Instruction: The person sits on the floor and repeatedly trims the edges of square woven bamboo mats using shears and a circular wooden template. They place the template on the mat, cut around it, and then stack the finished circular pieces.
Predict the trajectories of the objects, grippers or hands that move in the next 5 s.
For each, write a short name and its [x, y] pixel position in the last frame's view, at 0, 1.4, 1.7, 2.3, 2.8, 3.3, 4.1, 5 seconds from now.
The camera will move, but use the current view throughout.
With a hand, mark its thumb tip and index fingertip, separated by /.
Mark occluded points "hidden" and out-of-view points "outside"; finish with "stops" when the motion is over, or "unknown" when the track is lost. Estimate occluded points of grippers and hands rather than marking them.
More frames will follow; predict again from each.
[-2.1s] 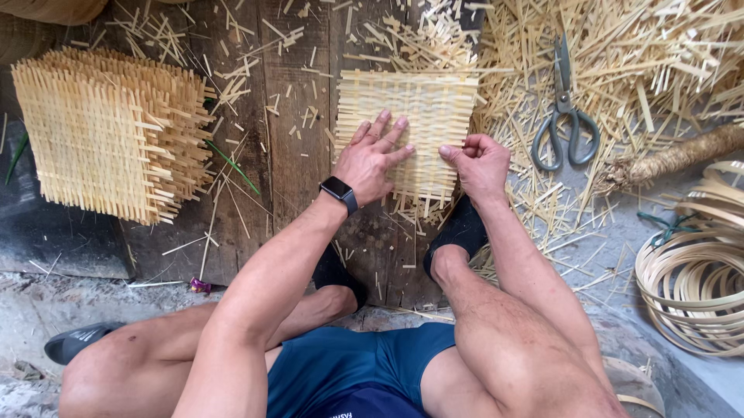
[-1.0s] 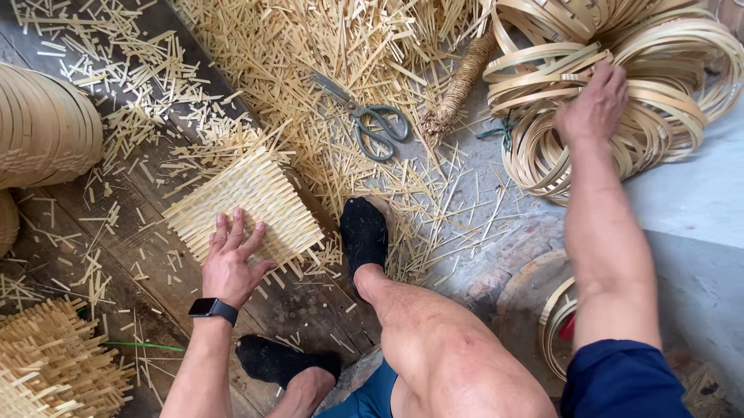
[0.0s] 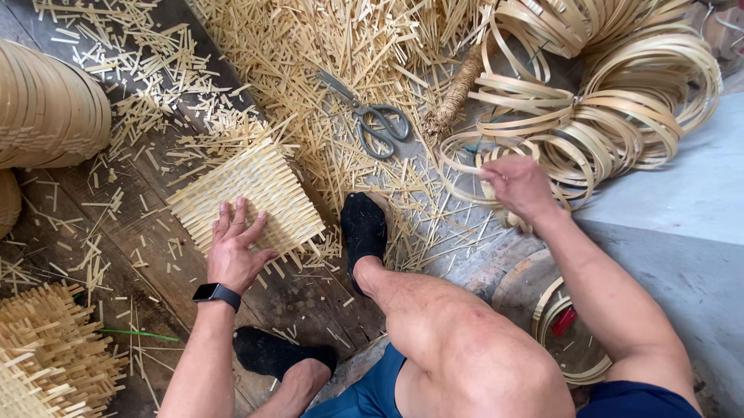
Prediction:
woven bamboo mat: [246, 207] [275, 193] stops
thin bamboo hoop: [488, 163] [328, 285] [326, 274] [262, 241] [242, 240] [241, 218] [265, 204] [270, 203]
tied bundle of bamboo hoops: [604, 122] [563, 105] stops
left hand: [276, 254]/[267, 214] [169, 200]/[230, 252] [172, 219]/[229, 257] [167, 224]/[195, 248] [132, 236]/[176, 253] [161, 237]/[186, 259] [230, 232]/[220, 229] [232, 228]/[224, 229]
right hand: [483, 172]/[483, 173] [244, 247]/[230, 244] [217, 243]/[229, 241] [272, 156]/[301, 185] [274, 155]/[283, 192] [285, 152]/[298, 187] [303, 179]/[299, 172] [306, 177]/[307, 171]

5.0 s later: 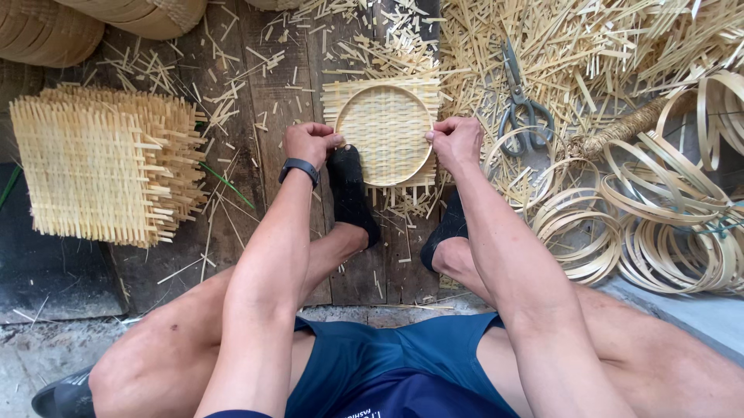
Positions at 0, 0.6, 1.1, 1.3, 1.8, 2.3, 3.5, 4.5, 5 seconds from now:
woven bamboo mat: [384, 132] [384, 132] [384, 132] [384, 132] [384, 132] [384, 132] [381, 127] [403, 119] [383, 90]
thin bamboo hoop: [385, 135] [382, 139] [387, 122] [387, 126] [378, 128] [378, 128] [377, 119] [404, 116] [384, 127]
round wooden template: hidden hidden hidden hidden hidden hidden hidden [394, 102] [386, 127]
left hand: [340, 135]/[332, 130] [337, 146]/[329, 143] [379, 71]/[380, 70] [380, 73]/[378, 68] [381, 69]/[372, 74] [375, 68]/[369, 75] [372, 71]/[376, 71] [387, 144]/[389, 139] [411, 151]/[381, 99]
right hand: [431, 133]/[435, 128] [429, 136]/[435, 129] [377, 170]/[378, 185] [377, 175]/[379, 190] [378, 175]/[379, 191] [377, 174]/[377, 188] [381, 71]/[384, 59] [550, 153]/[559, 153] [524, 224]/[525, 218]

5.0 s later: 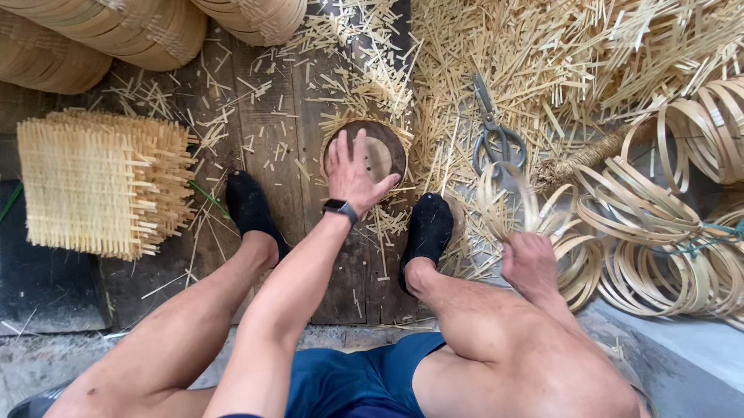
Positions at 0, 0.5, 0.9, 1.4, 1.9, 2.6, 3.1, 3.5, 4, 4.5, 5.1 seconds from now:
woven bamboo mat: [366, 122] [375, 114] [371, 115] [373, 110] [389, 112] [387, 108] hidden hidden hidden hidden hidden
thin bamboo hoop: [365, 158] [363, 154] [366, 159] [369, 159] [385, 159] [388, 158] [385, 158] [384, 158] [387, 165] [384, 160] [381, 160]
round wooden template: [366, 158] [363, 154] [367, 159] [370, 159] [387, 159] [391, 159] [386, 160] [385, 159] [388, 165] [384, 161] [381, 161]
large metal shears: [491, 125] [491, 125] [491, 125] [484, 142] [445, 173] [445, 146] [449, 142] [453, 155] [440, 148] [438, 144] [439, 140]
loose bamboo hoop: [508, 203] [615, 269] hidden hidden hidden hidden hidden hidden hidden hidden hidden
left hand: [393, 179]/[360, 133] [391, 176]/[370, 130] [397, 177]/[360, 128] [403, 168]/[352, 137] [415, 177]/[375, 135] [403, 192]/[401, 134] [402, 188]/[387, 135] [398, 190]/[392, 134] [384, 201]/[408, 152] [392, 195]/[392, 137] [393, 173]/[346, 101]
right hand: [507, 248]/[508, 242] [580, 305]/[585, 299] [491, 176]/[505, 164] [479, 182]/[493, 175] [451, 186]/[469, 184] [456, 169]/[477, 153] [452, 168]/[478, 148] [454, 179]/[481, 162] [450, 169]/[472, 155] [451, 165]/[469, 151] [452, 156]/[471, 141]

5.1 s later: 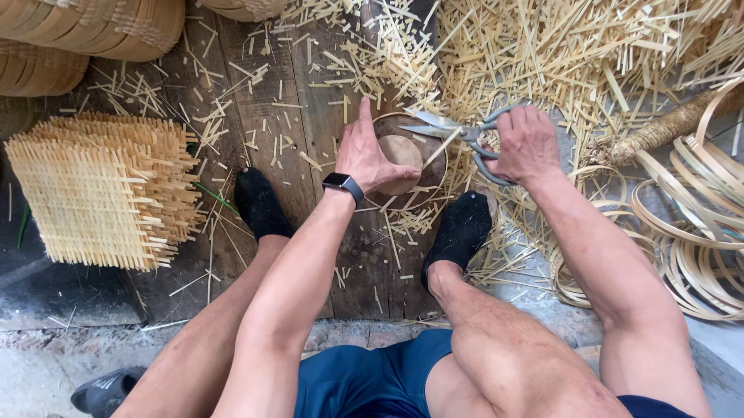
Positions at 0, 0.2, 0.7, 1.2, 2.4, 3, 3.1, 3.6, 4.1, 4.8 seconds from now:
thin bamboo hoop: [401, 160] [401, 161] [394, 168] [392, 171] [397, 170] [403, 172] [402, 172] [406, 170] [410, 157] [423, 154]
round wooden template: [401, 161] [401, 163] [395, 168] [395, 171] [398, 171] [404, 175] [403, 175] [407, 171] [410, 157] [431, 164]
large metal shears: [470, 134] [465, 126] [458, 137] [462, 142] [529, 94] stops
left hand: [415, 175]/[358, 94] [417, 177]/[363, 99] [401, 202]/[403, 142] [408, 203]/[388, 138] [395, 124]/[383, 115] [413, 121]/[406, 119] [395, 112]/[396, 112] [366, 164]/[363, 158] [389, 193]/[389, 189] [401, 190]/[394, 162]
right hand: [486, 147]/[510, 130] [489, 133]/[501, 124] [474, 158]/[499, 132] [471, 163]/[499, 137] [503, 140]/[522, 118] [438, 152]/[443, 152] [438, 158]/[445, 155] [445, 172]/[448, 172] [440, 181]/[439, 184] [427, 180]/[453, 154]

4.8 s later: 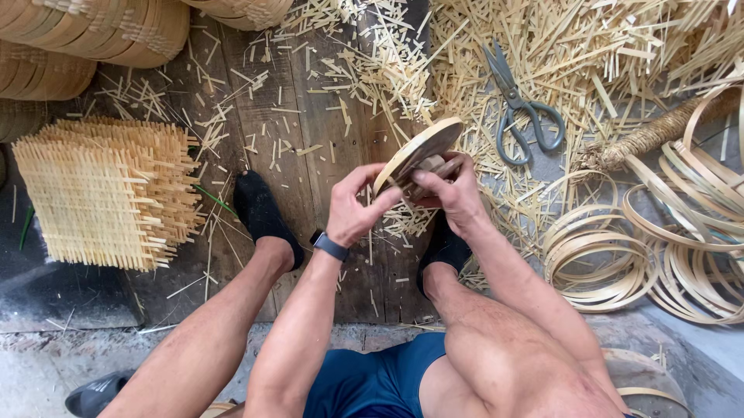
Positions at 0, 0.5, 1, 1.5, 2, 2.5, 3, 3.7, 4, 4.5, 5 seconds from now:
woven bamboo mat: [413, 149] [373, 155] [372, 138] outside outside outside outside stops
thin bamboo hoop: [416, 152] [373, 155] [372, 138] outside outside outside outside stops
round wooden template: [424, 163] [433, 173] [479, 158] [476, 151] [471, 138] [430, 143] [373, 166] [343, 177] stops
stack of square woven mats: [105, 193] [105, 193] [105, 193] [105, 193] [105, 193] [105, 193] [105, 193] [105, 193] [97, 201] [111, 213] [114, 212]
left hand: [395, 186]/[387, 159] [325, 131]/[345, 139] [341, 187]/[341, 161] [286, 52]/[299, 47] outside outside [123, 185]/[106, 158] [110, 216]/[56, 223] [114, 205]/[109, 207] [154, 235]/[178, 256] [127, 224]/[140, 223]
right hand: [420, 176]/[446, 152] [439, 198]/[445, 150] [499, 177]/[512, 146] [504, 173]/[520, 145] [502, 168]/[521, 139] [472, 169]/[473, 134] [422, 166]/[420, 147] [490, 187]/[487, 187] [503, 182]/[500, 188] [480, 192]/[476, 192] [475, 192]/[472, 192]

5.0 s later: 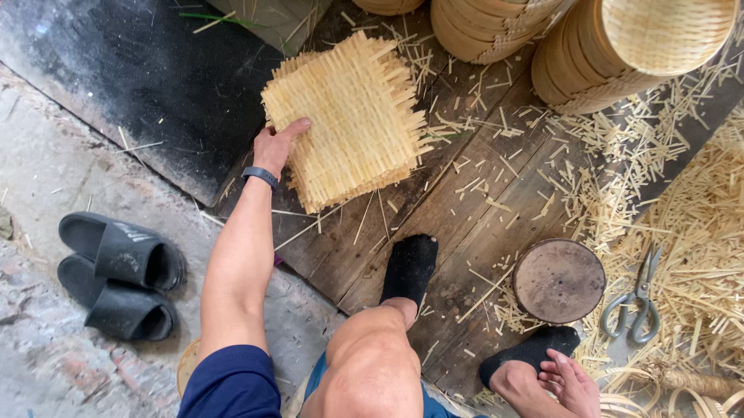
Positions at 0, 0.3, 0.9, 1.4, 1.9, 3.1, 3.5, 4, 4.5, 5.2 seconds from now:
stack of square woven mats: [344, 121] [363, 132] [371, 123] stops
woven bamboo mat: hidden hidden [356, 102] [335, 96] [348, 84] [530, 265] [529, 266] [524, 260] stops
left hand: [308, 124]/[292, 123] [331, 157]/[326, 163] [381, 174]/[375, 181] [289, 127]/[286, 127] [295, 83]/[274, 43] [496, 252]/[481, 231] [482, 292]/[475, 293] [482, 291]/[479, 286] [505, 324]/[497, 325] outside/[743, 416]
right hand: [558, 353]/[547, 347] [560, 354]/[549, 348] [547, 368]/[538, 360] [560, 329]/[550, 326] [562, 319]/[550, 315] [552, 303]/[558, 297] [557, 305]/[563, 300] [550, 297]/[556, 294] [613, 386]/[602, 373] outside

